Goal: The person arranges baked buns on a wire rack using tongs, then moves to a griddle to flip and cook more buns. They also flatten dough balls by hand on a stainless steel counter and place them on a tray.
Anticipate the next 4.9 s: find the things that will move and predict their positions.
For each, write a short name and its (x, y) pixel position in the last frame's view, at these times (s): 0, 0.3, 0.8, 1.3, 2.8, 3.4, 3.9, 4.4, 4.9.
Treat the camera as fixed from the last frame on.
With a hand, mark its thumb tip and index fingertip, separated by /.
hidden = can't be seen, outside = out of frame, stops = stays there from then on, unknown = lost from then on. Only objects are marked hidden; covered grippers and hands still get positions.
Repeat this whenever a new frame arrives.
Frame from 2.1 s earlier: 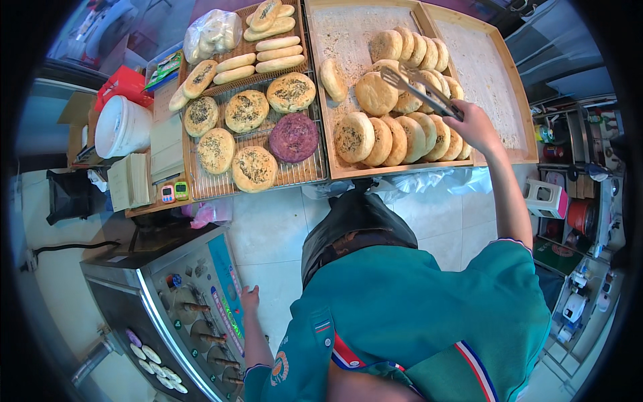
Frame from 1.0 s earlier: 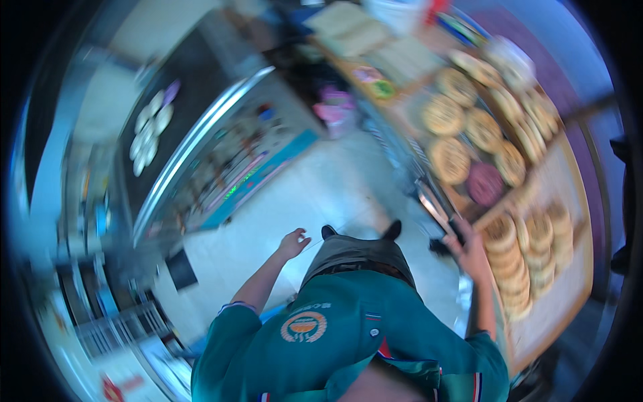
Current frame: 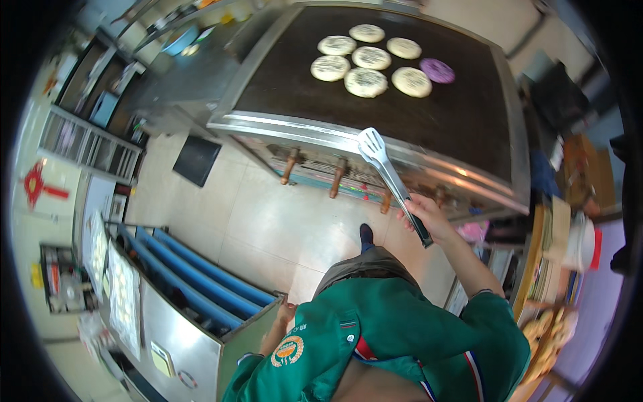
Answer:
metal tongs: (394, 184) (352, 144) (253, 138) (189, 102) (210, 72) (210, 72) hidden hidden hidden
round dough ball: hidden (189, 50) (189, 50) (189, 50) (189, 50) (189, 51) (153, 82) (114, 135) (91, 182)
round dough ball: hidden hidden (192, 50) (192, 50) (192, 50) (196, 55) (176, 68) (105, 146) (89, 181)
left hand: (297, 300)/(290, 294) (287, 283)/(280, 284) (273, 288)/(272, 294) (200, 245)/(201, 249) (143, 131)/(144, 131) (192, 52)/(189, 56) (155, 81)/(160, 81) (113, 146)/(114, 141) (94, 185)/(94, 182)
right hand: (407, 201)/(400, 205) (372, 162)/(365, 168) (270, 148)/(271, 147) (195, 108)/(203, 102) (147, 104)/(149, 98) (193, 56)/(197, 50) (170, 65)/(175, 64) (102, 146)/(101, 148) (87, 182)/(86, 187)

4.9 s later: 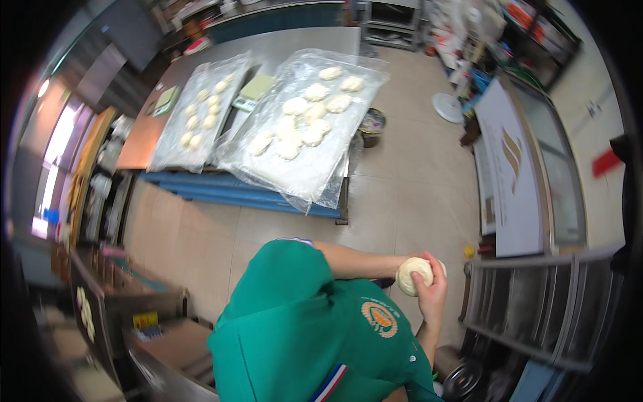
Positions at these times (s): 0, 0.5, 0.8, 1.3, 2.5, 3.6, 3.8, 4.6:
round dough ball: (438, 269) (404, 240) (383, 222) (349, 195) (259, 177) (248, 187) stops
round dough ball: (414, 275) (457, 189) (463, 143) (424, 116) (293, 171) (282, 175) (282, 175) (283, 196)
metal tray of dough pieces: (301, 121) (301, 121) (301, 121) (301, 121) (301, 121) (301, 121) (275, 135) (282, 138)
clear plastic sheet: (301, 125) (301, 125) (301, 125) (301, 125) (269, 126) (280, 143) stops
left hand: (433, 262)/(436, 273) (459, 185)/(467, 188) (458, 140)/(464, 144) (317, 188)/(341, 183) (243, 174)/(222, 176) (261, 198)/(249, 192) (264, 186)/(232, 176) (224, 217)/(220, 222)
right hand: (413, 273)/(423, 254) (456, 185)/(453, 167) (461, 138)/(455, 127) (422, 109)/(409, 110) (300, 167)/(282, 153) (325, 109)/(331, 104) (330, 107)/(335, 100) (327, 81)/(332, 82)

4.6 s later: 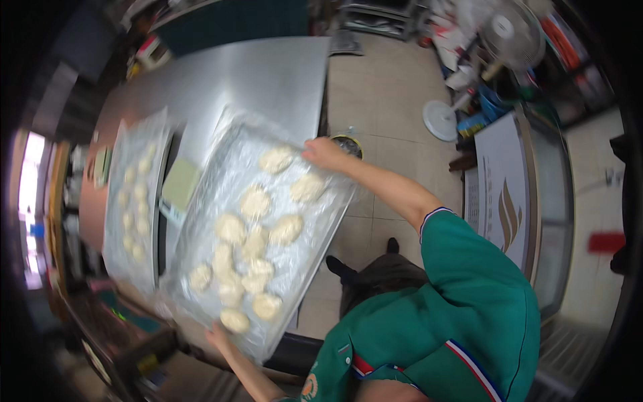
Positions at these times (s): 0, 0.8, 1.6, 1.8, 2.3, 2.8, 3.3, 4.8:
round dough ball: (234, 321) (511, 141) (444, 120) (437, 119) (478, 128) (587, 162) (543, 198) hidden
round dough ball: (266, 306) (488, 166) (429, 155) (421, 153) (461, 158) (555, 179) (525, 216) hidden
metal tray of dough pieces: (256, 236) (487, 152) (455, 156) (447, 151) (482, 144) (556, 178) (534, 232) (551, 228)
clear plastic sheet: (256, 236) (510, 153) (469, 156) (462, 152) (495, 147) (566, 184) (540, 228) (551, 228)
sliding glass freezer lid: (548, 161) (548, 161) (566, 221) (565, 228) (551, 306) (551, 306) (551, 306) (565, 212)
left hand: (213, 319)/(210, 318) (430, 115)/(427, 113) (424, 104)/(425, 107) (419, 102)/(419, 108) (452, 107)/(451, 109) (557, 120)/(556, 118) (546, 190)/(545, 194) (568, 166)/(567, 161)
right hand: (310, 153)/(317, 150) (557, 174)/(557, 183) (575, 159)/(574, 166) (570, 168)/(568, 177) (558, 232)/(555, 232) (551, 222)/(545, 218) (522, 245)/(517, 241) (523, 249)/(521, 253)

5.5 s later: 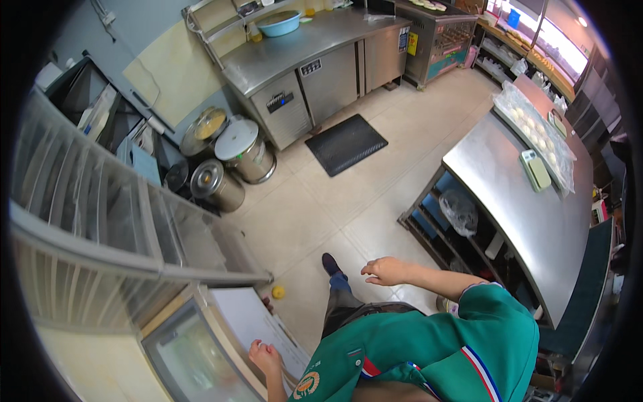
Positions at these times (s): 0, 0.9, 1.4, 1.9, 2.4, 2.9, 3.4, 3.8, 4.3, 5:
metal tongs: (380, 17) (380, 17) (380, 17) (378, 15) (412, 5) (476, 11) (486, 20) (486, 24) (483, 11) outside
left hand: (269, 348)/(265, 346) (396, 76)/(398, 66) (360, 84)/(357, 81) (384, 22)/(378, 17) (414, 10)/(414, 9) (474, 9)/(475, 5) (468, 33)/(465, 34) (468, 44)/(466, 45) (464, 42)/(463, 44) (464, 50)/(465, 53)
right hand: (369, 282)/(366, 274) (403, 75)/(385, 76) (422, 61)/(423, 60) (470, 85)/(473, 87) (468, 26)/(467, 22) (477, 16)/(480, 16) (490, 25)/(491, 24) (491, 28)/(492, 28) (485, 15)/(485, 14) outside

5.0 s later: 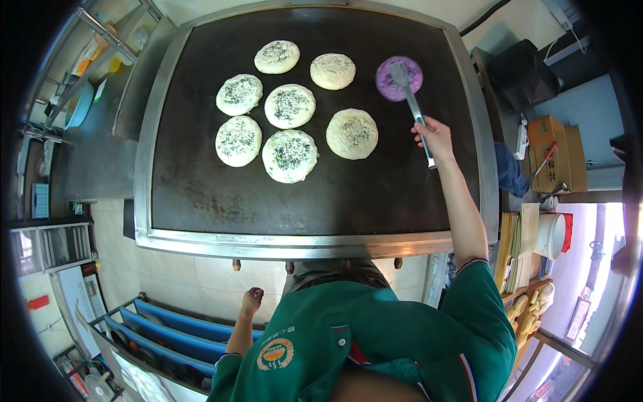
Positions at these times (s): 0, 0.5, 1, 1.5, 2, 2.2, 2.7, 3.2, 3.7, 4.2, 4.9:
metal tongs: (415, 111) (379, 105) (341, 76) (371, 159) (329, 146) (300, 103) (317, 79) (262, 64) (279, 119) (232, 150) (273, 233)
small sesame flat bun: (333, 71) (333, 71) (334, 53) stops
sesame flat bun: (352, 134) (352, 134) (352, 134) (353, 128) (359, 112) stops
sesame flat bun: (276, 56) (276, 56) (276, 56) (276, 56) (276, 56) (276, 56) (276, 56) (274, 42) stops
sesame flat bun: (289, 106) (289, 106) (289, 106) (289, 106) (289, 106) (289, 106) (289, 106) (289, 106) (286, 90) (298, 74) (298, 74)
left hand: (260, 290)/(261, 293) (271, 294)/(274, 297) (272, 300)/(272, 302) (268, 286)/(270, 288) (270, 298)/(272, 301) (272, 306)/(275, 307) (285, 318)/(287, 320) (274, 307)/(276, 307) (268, 295)/(270, 297) (275, 302)/(276, 304) (271, 300)/(273, 303)
right hand: (416, 124)/(416, 119) (395, 117)/(392, 123) (376, 106)/(377, 95) (395, 172)/(388, 169) (373, 161)/(371, 146) (342, 100)/(342, 109) (363, 76)/(364, 84) (317, 77)/(321, 70) (331, 116)/(329, 116) (313, 129)/(315, 135) (361, 227)/(351, 221)

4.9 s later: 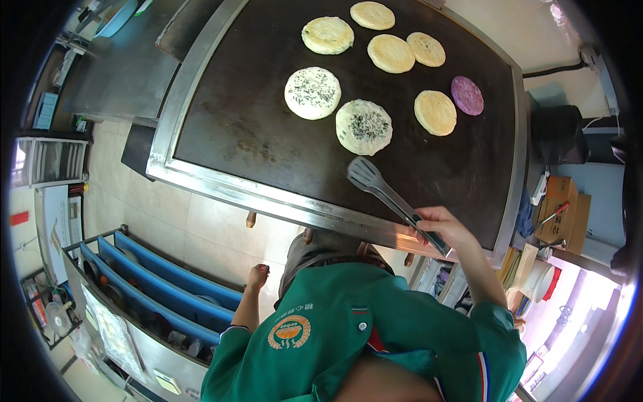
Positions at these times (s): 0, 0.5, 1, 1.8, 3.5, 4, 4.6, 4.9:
metal tongs: (398, 204) (405, 131) (351, 120) (406, 41) (489, 294) (478, 305) (498, 318) (503, 317)
large sesame bun with green filling: (364, 127) (394, 94) (391, 102) stops
sesame flat bun: (312, 92) (312, 92) (313, 85) (330, 81) stops
left hand: (267, 266)/(268, 268) (261, 251)/(263, 253) (264, 259)/(265, 261) (263, 256)/(264, 258) (299, 273)/(295, 269) (296, 270)/(292, 266) (299, 286)/(295, 282) (301, 300)/(296, 297)
right hand: (414, 218)/(403, 210) (409, 170)/(421, 146) (356, 136)/(353, 135) (399, 48)/(406, 59) (475, 303)/(481, 302) (470, 312)/(477, 308) (485, 317)/(491, 325) (486, 316)/(493, 316)

